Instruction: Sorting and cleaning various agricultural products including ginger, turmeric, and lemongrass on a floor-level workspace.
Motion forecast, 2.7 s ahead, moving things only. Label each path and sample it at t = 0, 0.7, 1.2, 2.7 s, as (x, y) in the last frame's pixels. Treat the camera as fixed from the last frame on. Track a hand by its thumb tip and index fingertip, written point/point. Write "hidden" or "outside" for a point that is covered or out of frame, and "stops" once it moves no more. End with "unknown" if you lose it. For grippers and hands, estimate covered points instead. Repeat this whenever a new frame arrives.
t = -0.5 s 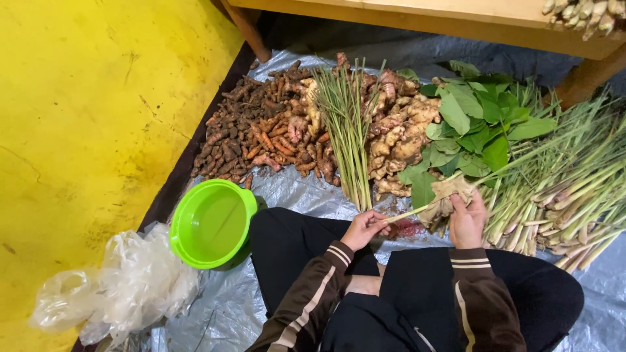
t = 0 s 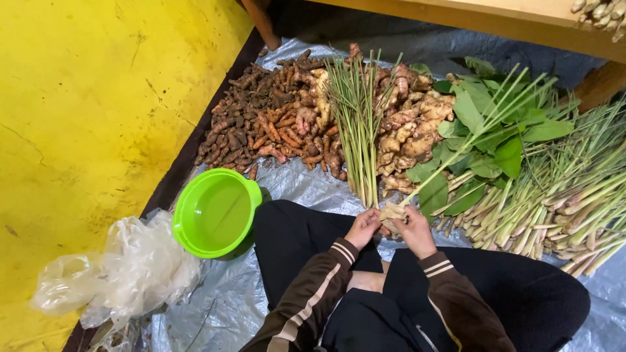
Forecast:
lemongrass stalk: (460, 150) (358, 133) (335, 137) hidden
beige cleaning cloth: (392, 215) (391, 218) (395, 216) (508, 212)
left hand: (382, 219)/(384, 216) (384, 198)/(386, 193) (379, 190)/(386, 186) (442, 218)/(433, 207)
right hand: (389, 220)/(394, 215) (392, 222)/(393, 209) (400, 214)/(398, 202) (526, 211)/(538, 207)

